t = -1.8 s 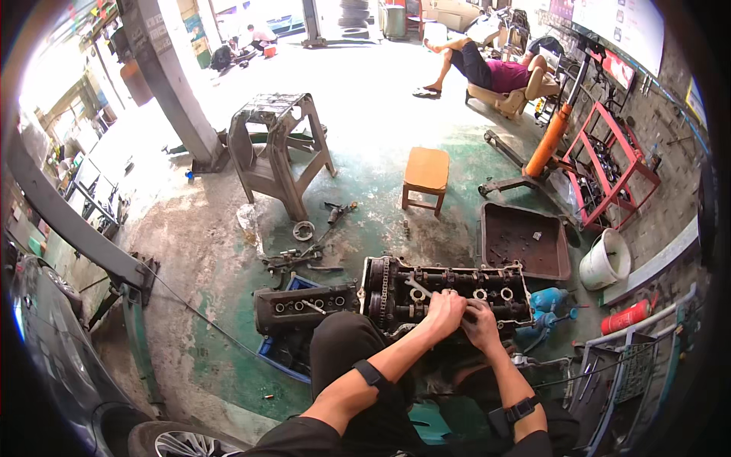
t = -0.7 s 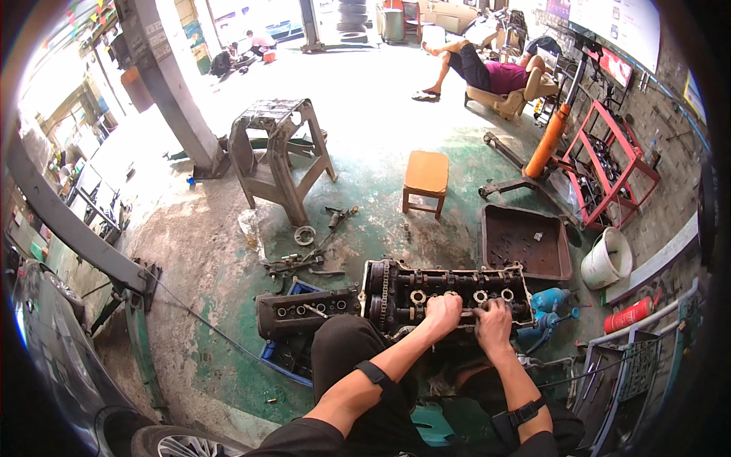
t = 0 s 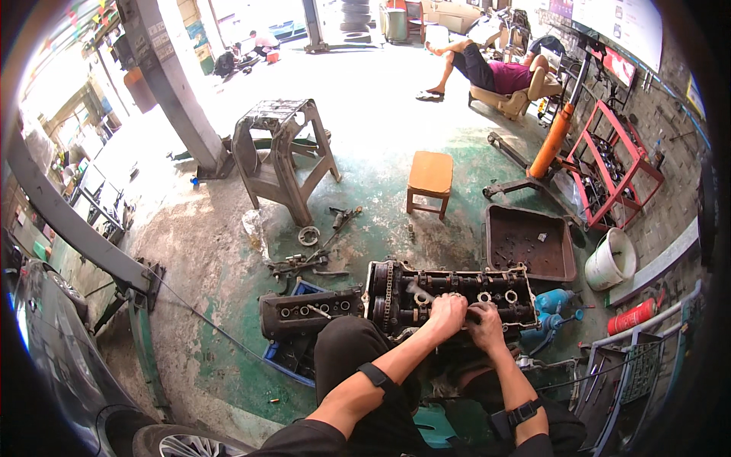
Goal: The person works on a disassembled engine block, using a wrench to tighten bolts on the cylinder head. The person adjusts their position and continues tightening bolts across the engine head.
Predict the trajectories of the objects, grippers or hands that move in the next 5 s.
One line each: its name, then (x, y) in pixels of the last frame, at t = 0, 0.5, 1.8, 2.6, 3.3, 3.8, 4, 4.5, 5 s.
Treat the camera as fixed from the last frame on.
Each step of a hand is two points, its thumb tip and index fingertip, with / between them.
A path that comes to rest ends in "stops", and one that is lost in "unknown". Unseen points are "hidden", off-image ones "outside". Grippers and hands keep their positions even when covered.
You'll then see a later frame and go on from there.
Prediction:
silver combination wrench: (429, 296) (473, 323) (420, 336) (430, 337) (497, 361) (506, 362) hidden hidden hidden
left hand: (460, 312)/(458, 308) (462, 312)/(458, 314) (454, 310)/(446, 305) (481, 297)/(467, 301) (487, 274)/(485, 270) (366, 310)/(364, 296) (374, 316)/(370, 303) (369, 340)/(369, 338) (374, 333)/(369, 336)
right hand: (467, 321)/(468, 311) (469, 325)/(470, 316) (486, 366)/(488, 356) (500, 382)/(497, 374) (492, 381)/(484, 386) (513, 371)/(501, 381) (521, 384)/(513, 392) (507, 396)/(502, 391) (496, 393)/(490, 388)

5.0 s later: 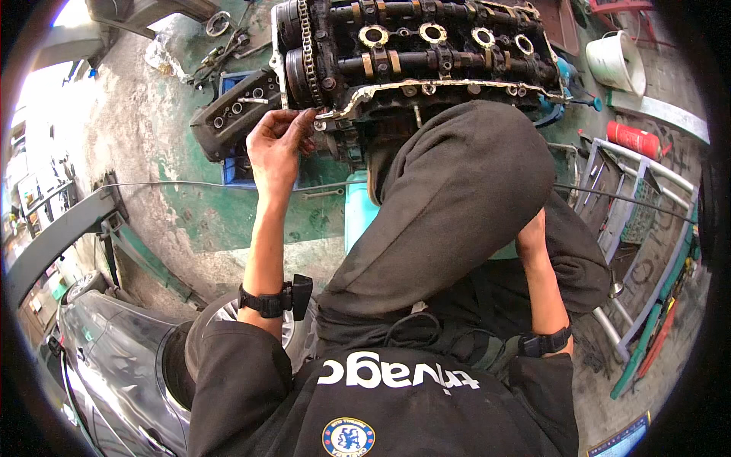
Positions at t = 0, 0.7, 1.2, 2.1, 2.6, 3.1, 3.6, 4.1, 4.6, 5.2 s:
silver combination wrench: hidden hidden hidden (435, 106) (398, 96) (385, 106) (386, 97) (388, 95) (395, 90) (405, 47)
left hand: (309, 113)/(304, 119) (307, 117)/(307, 103) (309, 117)/(301, 101) (268, 113)/(265, 104) (231, 63)/(233, 44) (382, 63)/(362, 63) (377, 64)/(358, 65) (377, 65)/(358, 67) (377, 60)/(354, 62) (382, 66)/(364, 69)
right hand: (513, 195)/(503, 183) (508, 196)/(496, 185) (501, 199)/(491, 186) (444, 123)/(434, 130) (411, 113)/(406, 119) (383, 112)/(371, 128) (389, 106)/(378, 114) (390, 106)/(379, 111) (396, 100)/(389, 103) (426, 46)/(430, 28)

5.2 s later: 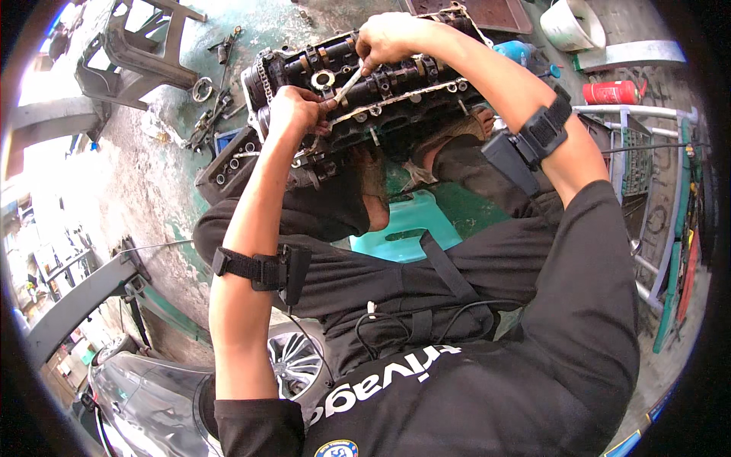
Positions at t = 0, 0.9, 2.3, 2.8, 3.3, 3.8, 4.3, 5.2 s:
silver combination wrench: (351, 81) (325, 73) (352, 124) (368, 78) (290, 84) (295, 112) (314, 129) (355, 71)
left hand: (335, 103)/(323, 109) (326, 101)/(316, 99) (352, 126)/(356, 127) (329, 125)/(325, 102) (329, 135)/(324, 125) (282, 118)/(280, 110) (313, 143)/(305, 135) (326, 135)/(321, 101)
right hand: (366, 75)/(368, 58) (318, 41)/(324, 27) (355, 134)/(348, 121) (401, 72)/(392, 68) (315, 102)/(309, 90) (325, 111)/(315, 99) (330, 131)/(322, 105) (373, 92)/(377, 88)

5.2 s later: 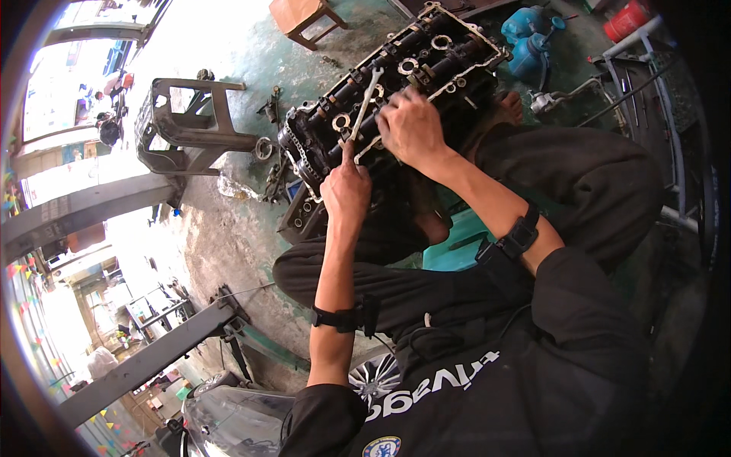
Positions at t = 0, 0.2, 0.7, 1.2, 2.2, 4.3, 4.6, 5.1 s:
silver combination wrench: (365, 105) (361, 103) (357, 101) (330, 130) (345, 168) (320, 127) (316, 128) (328, 150)
left hand: (360, 168)/(347, 141) (365, 171)/(346, 142) (320, 137)/(321, 126) (325, 132)/(332, 122) (344, 172)/(339, 168) (349, 167)/(339, 147) (330, 151)/(325, 128) (313, 160)/(318, 149)
right hand: (383, 120)/(386, 114) (359, 147)/(361, 135) (348, 149)/(351, 118) (347, 147)/(348, 139) (356, 151)/(350, 137) (350, 139)/(354, 133) (352, 145)/(353, 135) (350, 145)/(355, 142)

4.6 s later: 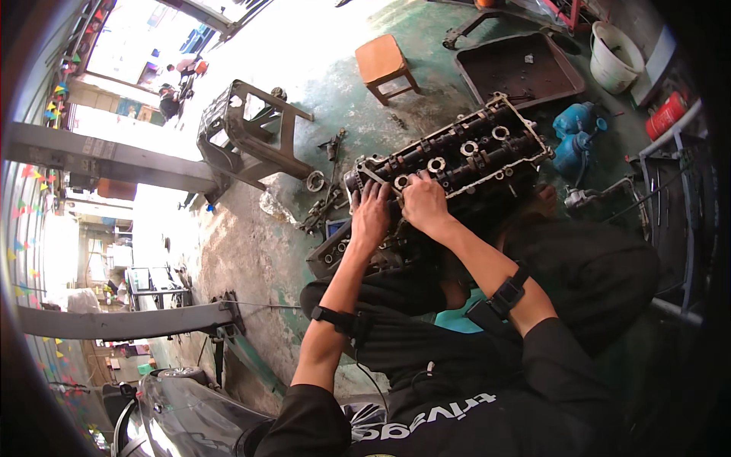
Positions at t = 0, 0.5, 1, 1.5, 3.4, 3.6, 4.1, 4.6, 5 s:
silver combination wrench: (379, 179) (385, 202) (379, 193) (377, 208) (397, 191) (394, 186) (385, 210) (421, 218) (431, 203)
left hand: (386, 203)/(387, 182) (370, 206)/(377, 198) (351, 205)/(366, 183) (347, 221)/(347, 213) (389, 183)/(400, 169) (382, 178)/(394, 168) (362, 221)/(359, 217) (424, 237)/(428, 232) (412, 227)/(406, 199)
right hand: (406, 203)/(409, 195) (405, 202)/(409, 201) (406, 209)/(410, 204) (406, 211)/(411, 209) (401, 196)/(407, 192) (404, 199)/(409, 193) (412, 204)/(412, 200) (414, 218)/(417, 208) (449, 211)/(445, 200)

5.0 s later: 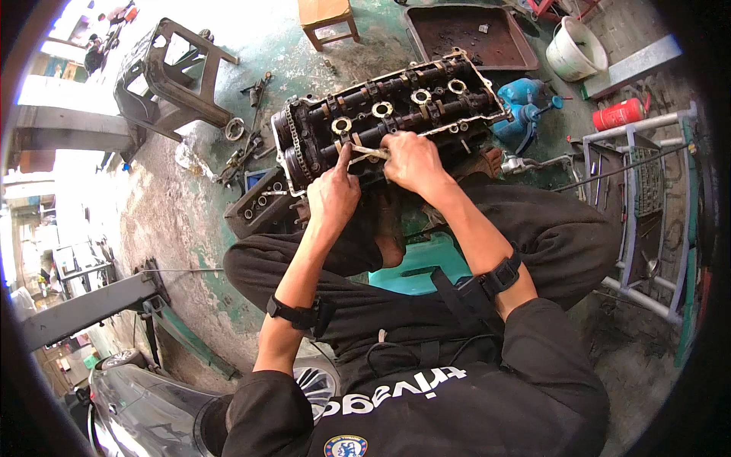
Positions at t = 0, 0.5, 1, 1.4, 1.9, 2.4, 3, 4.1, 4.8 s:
silver combination wrench: (373, 152) (338, 115) (320, 125) (328, 135) (326, 134) (319, 143) (365, 164) (364, 107) (339, 133)
left hand: (349, 178)/(344, 146) (353, 172)/(345, 152) (305, 144)/(310, 121) (310, 132)/(322, 125) (312, 132)/(324, 124) (293, 144)/(301, 138) (370, 192)/(372, 181) (344, 176)/(341, 152) (332, 128)/(344, 120)
right hand: (394, 161)/(389, 149) (337, 139)/(349, 138) (349, 155)/(346, 142) (352, 159)/(349, 148) (351, 162)/(348, 150) (351, 162)/(349, 150) (358, 171)/(369, 167) (354, 158)/(353, 139) (354, 164)/(346, 150)

